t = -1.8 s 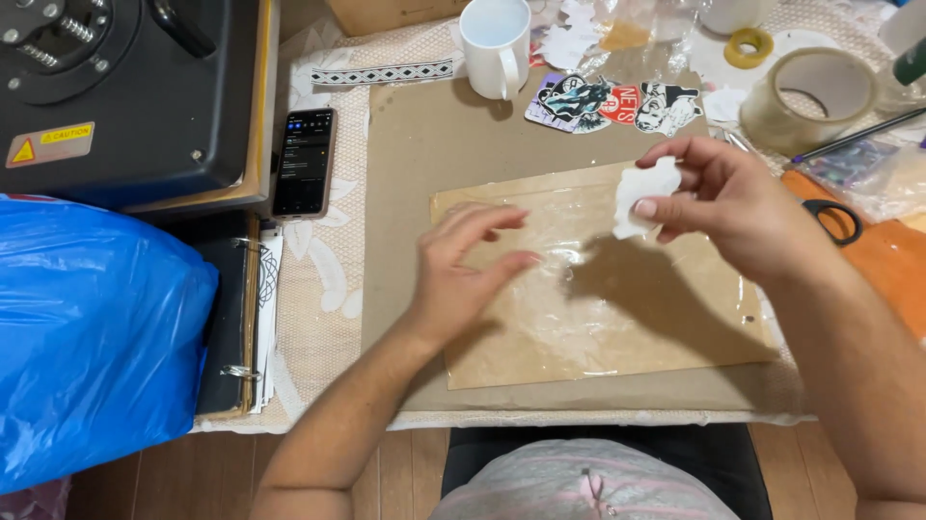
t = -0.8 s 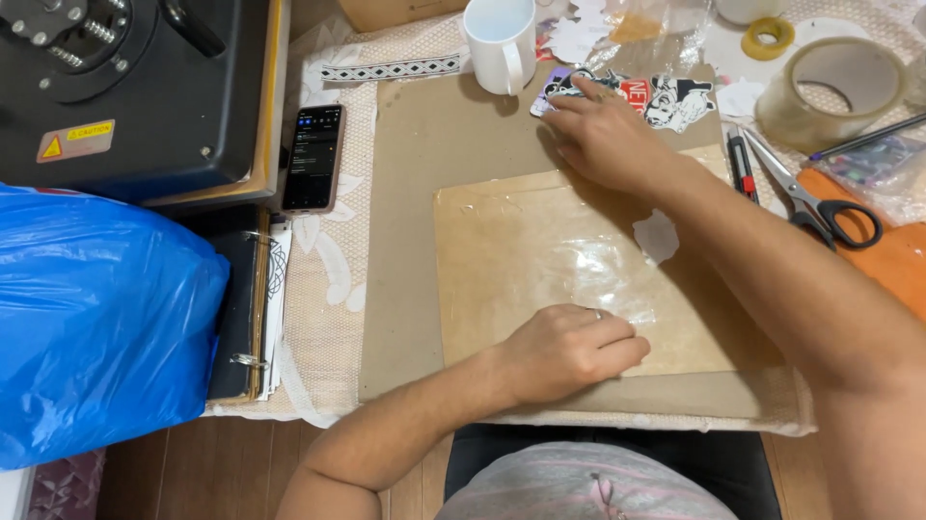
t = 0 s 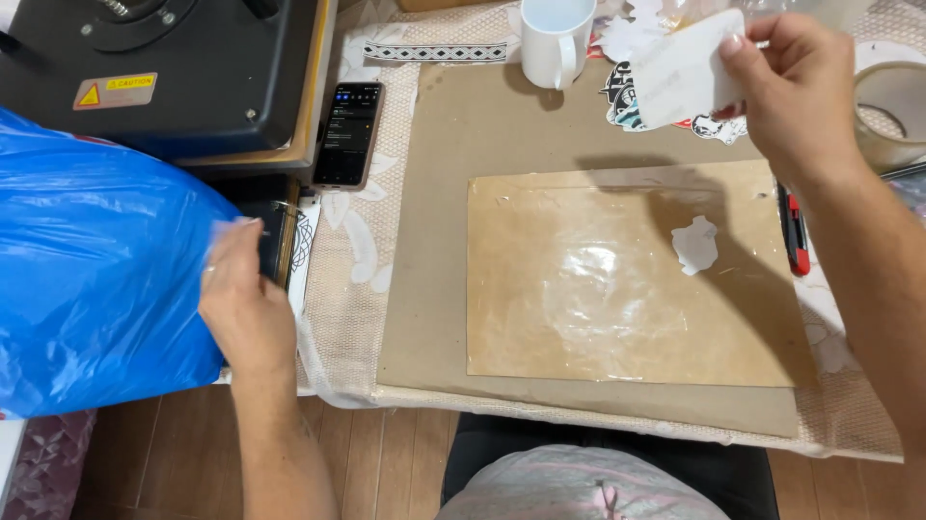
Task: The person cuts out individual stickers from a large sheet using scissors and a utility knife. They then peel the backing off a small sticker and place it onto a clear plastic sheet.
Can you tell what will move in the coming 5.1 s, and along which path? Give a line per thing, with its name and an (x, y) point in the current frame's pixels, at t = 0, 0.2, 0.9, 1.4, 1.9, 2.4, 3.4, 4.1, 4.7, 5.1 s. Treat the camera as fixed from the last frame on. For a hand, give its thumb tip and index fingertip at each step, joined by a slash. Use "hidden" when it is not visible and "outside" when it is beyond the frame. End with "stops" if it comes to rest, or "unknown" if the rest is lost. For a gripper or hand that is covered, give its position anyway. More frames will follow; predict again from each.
purple square Gengar sticker: (689, 68) (664, 122) (559, 220) (566, 206) (523, 226) (526, 247) (537, 274) (575, 472) (547, 317) (536, 303)
left hand: (254, 273)/(260, 221) (277, 265)/(258, 233) (446, 168)/(445, 145) (457, 173)/(458, 144) (472, 173)/(469, 157) (453, 161)/(468, 147) (472, 186)/(495, 180) (474, 189)/(498, 183) (491, 198)/(500, 193) (495, 192)/(495, 194)
right hand: (728, 39)/(723, 48) (697, 106)/(689, 95) (504, 202)/(501, 193) (522, 161)/(520, 159) (483, 172)/(480, 167) (480, 184)/(477, 184) (500, 231)/(506, 224) outside/(463, 505) (485, 256)/(483, 255) (504, 219)/(497, 254)

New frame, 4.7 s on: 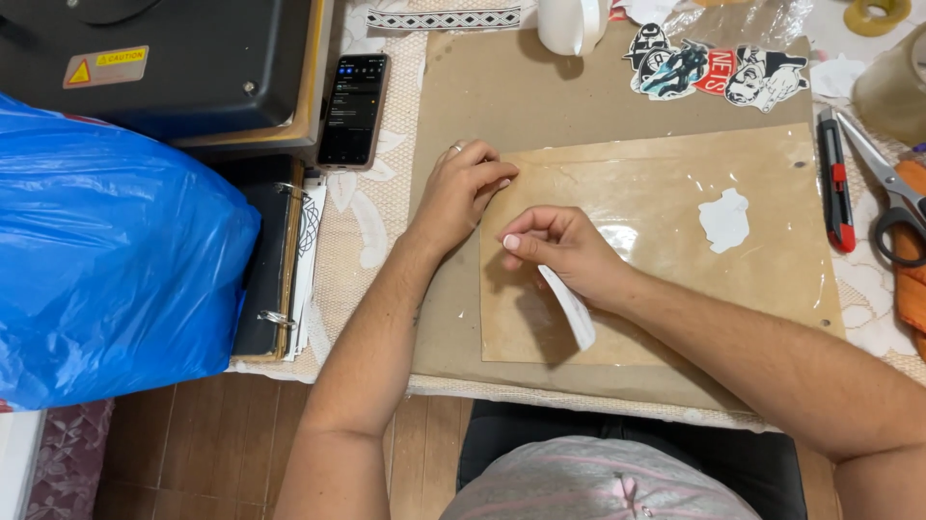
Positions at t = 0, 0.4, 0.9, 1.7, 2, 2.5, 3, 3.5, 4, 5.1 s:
purple square Gengar sticker: (569, 306) (557, 292) (540, 274) (545, 212) (564, 194) (570, 228) (574, 228) (533, 158) (488, 125) (512, 112)
left hand: (507, 181)/(516, 174) (511, 173)/(511, 176) (505, 164)/(501, 173) (497, 167)/(494, 169) (527, 202)/(557, 189) (556, 224)/(575, 223) (554, 229)/(576, 224) (517, 180)/(500, 169) (480, 143)/(472, 138) (515, 174)/(505, 130)
right hand: (503, 243)/(501, 242) (522, 202)/(515, 240) (521, 224)/(521, 214) (558, 185)/(561, 142) (578, 157)/(605, 120) (565, 181)/(580, 115) (565, 185)/(578, 112) (617, 119)/(635, 117) (572, 201)/(586, 185) (520, 204)/(521, 205)

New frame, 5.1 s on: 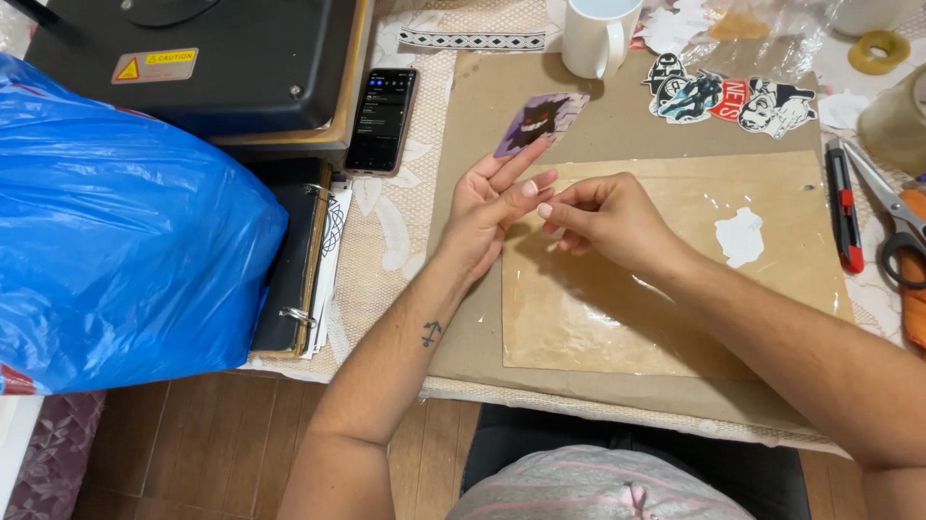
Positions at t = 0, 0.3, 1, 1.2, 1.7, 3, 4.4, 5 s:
purple square Gengar sticker: (541, 126) (539, 121) (550, 120) (553, 105) (538, 187) (538, 187) (542, 191) (545, 200)
left hand: (543, 184)/(532, 143) (544, 190)/(530, 144) (532, 191)/(536, 147) (466, 157)/(470, 124) (512, 180)/(502, 136) (522, 215)/(515, 165) (523, 215)/(517, 168) (427, 305)/(454, 243)
right hand: (543, 214)/(543, 215) (548, 207)/(546, 203) (589, 112)/(592, 111) (586, 113)/(590, 96) (567, 175)/(565, 139) (564, 177)/(571, 145) (577, 206)/(573, 200) (581, 303)/(555, 280)

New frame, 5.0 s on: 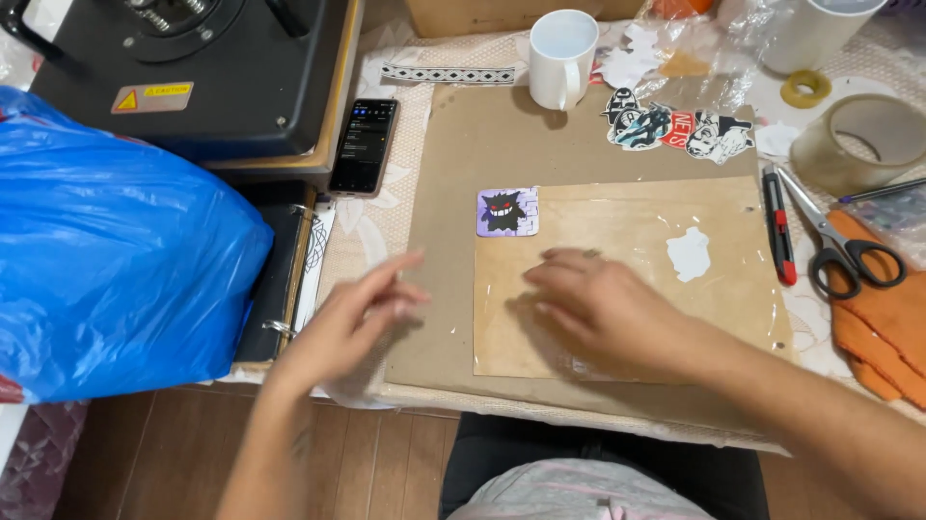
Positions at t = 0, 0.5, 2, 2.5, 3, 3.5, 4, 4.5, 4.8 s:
small strip of clear tape: hidden hidden hidden hidden hidden (606, 60) (648, 77) (690, 133) (695, 115)
left hand: (402, 309)/(427, 253) (379, 359)/(391, 353) (580, 100)/(580, 72) (585, 104)/(581, 69) (583, 101)/(581, 67) (579, 101)/(575, 75) (560, 43)/(557, 20) (679, 125)/(679, 119) (682, 99)/(678, 97)
right hand: (544, 307)/(521, 286) (423, 506)/(444, 472) (640, 46)/(626, 72) (624, 50)/(635, 54) (624, 54)/(627, 64) (616, 51)/(646, 40) (662, 95)/(687, 18) (709, 130)/(710, 80) (734, 100)/(732, 122)

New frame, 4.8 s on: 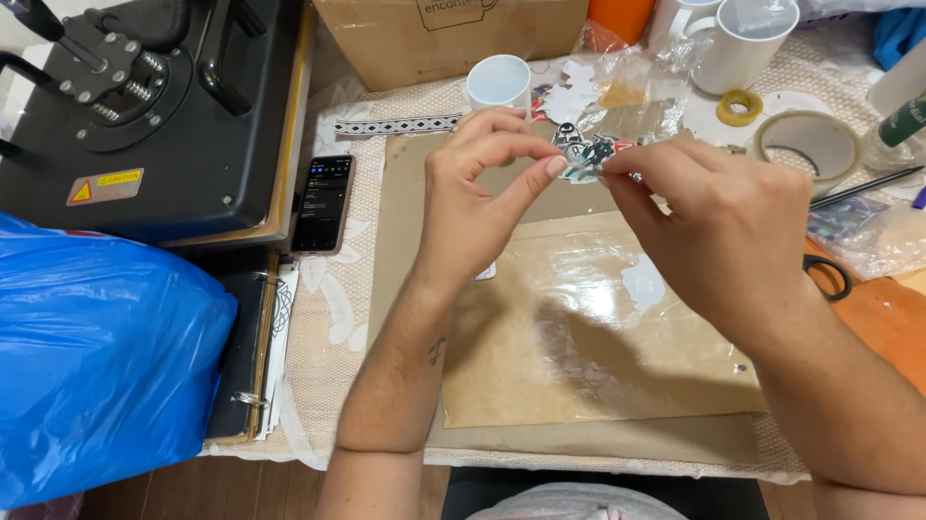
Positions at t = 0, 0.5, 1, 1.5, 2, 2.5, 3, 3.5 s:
small strip of clear tape: (582, 169) (557, 157) (432, 92) (357, 89) (432, 112) (565, 198) (573, 191) (570, 210)
left hand: (563, 158)/(559, 156) (510, 123)/(510, 122) (412, 90)/(406, 81) (346, 95)/(349, 79) (421, 121)/(421, 112) (543, 184)/(542, 178) (541, 171)/(559, 157) (554, 201)/(567, 198)
right hand: (618, 151)/(618, 171) (623, 183)/(617, 197) (577, 102)/(586, 105) (529, 78)/(538, 87) (531, 97)/(546, 57) (581, 199)/(601, 211) (599, 189)/(668, 201) (582, 208)/(603, 221)

